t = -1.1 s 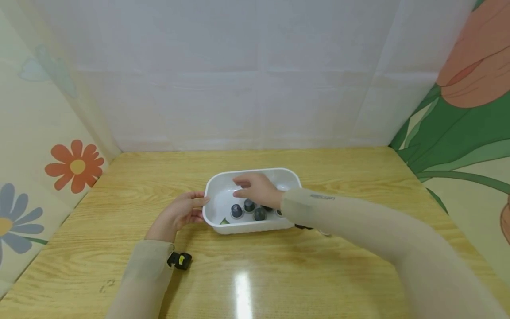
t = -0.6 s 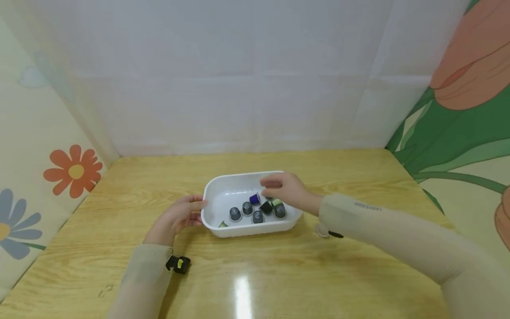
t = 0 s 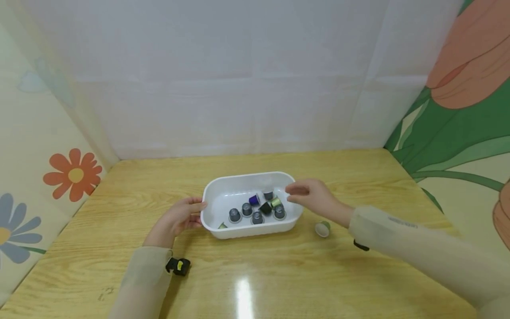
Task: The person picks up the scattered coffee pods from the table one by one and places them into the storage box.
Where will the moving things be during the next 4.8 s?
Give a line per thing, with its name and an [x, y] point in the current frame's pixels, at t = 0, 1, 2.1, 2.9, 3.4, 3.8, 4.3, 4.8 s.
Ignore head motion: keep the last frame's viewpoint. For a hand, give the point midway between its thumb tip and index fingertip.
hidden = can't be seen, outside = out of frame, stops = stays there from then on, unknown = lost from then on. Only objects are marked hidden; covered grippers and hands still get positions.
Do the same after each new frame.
light green coffee pod with pale foil lid: [323, 229] [323, 229] [322, 228] [321, 218] [309, 195] [296, 189] [288, 183] [282, 183]
right hand: [278, 194] [302, 206] [308, 227] [309, 215] [296, 193] [284, 187] [276, 182] [270, 182]

